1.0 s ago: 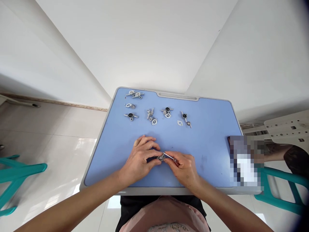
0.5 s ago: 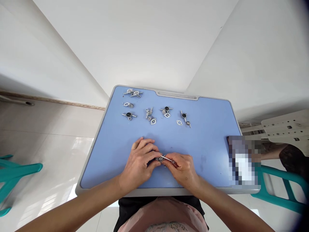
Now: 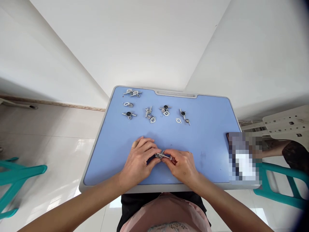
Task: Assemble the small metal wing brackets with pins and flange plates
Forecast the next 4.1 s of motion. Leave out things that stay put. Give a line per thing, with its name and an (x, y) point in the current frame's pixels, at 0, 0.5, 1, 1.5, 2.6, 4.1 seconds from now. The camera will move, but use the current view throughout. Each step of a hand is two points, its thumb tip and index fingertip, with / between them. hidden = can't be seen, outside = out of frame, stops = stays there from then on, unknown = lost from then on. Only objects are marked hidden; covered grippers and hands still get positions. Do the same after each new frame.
left hand: (159, 156)/(161, 153) (156, 156)/(162, 154) (155, 156)/(156, 153) (155, 152)/(153, 154) (151, 152)/(153, 157) (153, 156)/(155, 150)

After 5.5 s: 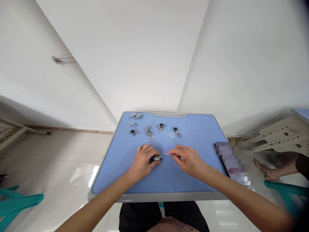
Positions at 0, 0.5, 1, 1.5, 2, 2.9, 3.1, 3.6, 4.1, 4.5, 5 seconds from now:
small clear-handled screwdriver: (170, 154) (166, 155) (165, 153) (163, 152) (161, 152) (163, 148) (162, 147) (164, 148) (162, 149) (163, 150) (160, 148)
right hand: (174, 155)/(168, 155) (169, 153)/(166, 157) (169, 152)/(168, 157) (171, 150)/(163, 154) (163, 149)/(161, 147) (164, 147)/(161, 134) (167, 147)/(164, 135) (170, 150)/(162, 141) (166, 153)/(157, 142) (164, 152)/(164, 147) (165, 148)/(157, 143)

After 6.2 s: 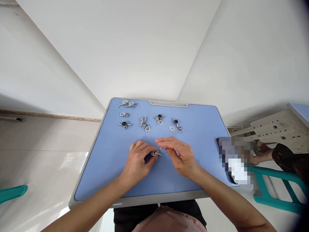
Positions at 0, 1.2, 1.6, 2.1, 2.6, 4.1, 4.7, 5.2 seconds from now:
small metal wing bracket with flange plate: (155, 153) (156, 158) (156, 160) (154, 162) (155, 161) (156, 164) stops
left hand: (156, 155)/(159, 151) (155, 163)/(155, 154) (149, 160)/(168, 145) (151, 170)/(153, 156) (157, 163)/(156, 160) (155, 163)/(158, 162) stops
right hand: (167, 147)/(158, 147) (163, 151)/(160, 152) (166, 168)/(166, 170) (163, 170)/(162, 166) (164, 160)/(161, 157) (164, 161)/(162, 165) (163, 162)/(161, 162) (163, 162)/(161, 162)

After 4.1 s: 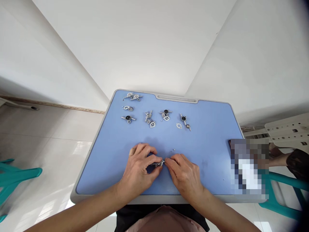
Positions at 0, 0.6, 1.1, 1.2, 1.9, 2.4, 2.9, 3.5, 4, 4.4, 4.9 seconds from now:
tiny metal screw pin: (174, 150) (174, 150) (174, 150) (174, 150) (174, 150) (174, 150) (174, 150) (174, 151) (166, 162) (163, 161) (162, 161)
right hand: (169, 161)/(167, 165) (168, 162)/(166, 162) (168, 162)/(165, 162) (168, 162)/(165, 162) (168, 162)/(165, 164) (172, 164)/(164, 159) (189, 152)/(184, 148) (177, 149)/(175, 151) (170, 162)/(168, 165) (166, 161)/(165, 164) (165, 162)/(164, 162)

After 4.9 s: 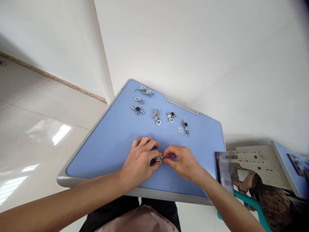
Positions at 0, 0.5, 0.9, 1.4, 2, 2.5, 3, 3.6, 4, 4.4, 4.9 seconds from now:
tiny metal screw pin: (163, 159) (162, 159) (164, 162) (166, 165) (169, 169) (173, 178) (170, 171) (162, 158) hidden hidden hidden
right hand: (165, 160)/(164, 159) (164, 161)/(161, 155) (162, 163)/(164, 154) (167, 161)/(165, 150) (177, 155)/(175, 155) (175, 177)/(171, 177) (172, 169)/(169, 171) (167, 156)/(165, 160) (167, 156)/(166, 159) (171, 155)/(166, 147) (184, 161)/(183, 164)

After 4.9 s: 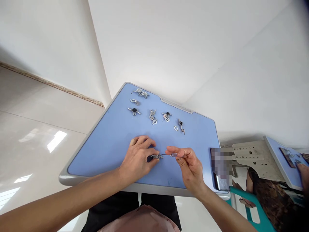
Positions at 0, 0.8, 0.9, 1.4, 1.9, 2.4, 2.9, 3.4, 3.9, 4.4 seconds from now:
small clear-handled screwdriver: (172, 155) (169, 155) (168, 156) (164, 153) (164, 155) (164, 155) (167, 154) (167, 153) (168, 154) (166, 158)
right hand: (178, 155)/(177, 157) (171, 157)/(177, 159) (168, 157)/(177, 161) (179, 152)/(174, 156) (174, 155)/(172, 154) (170, 153)/(171, 149) (169, 155)/(171, 151) (171, 154)/(174, 152) (169, 152)/(178, 151) (168, 162)/(175, 162)

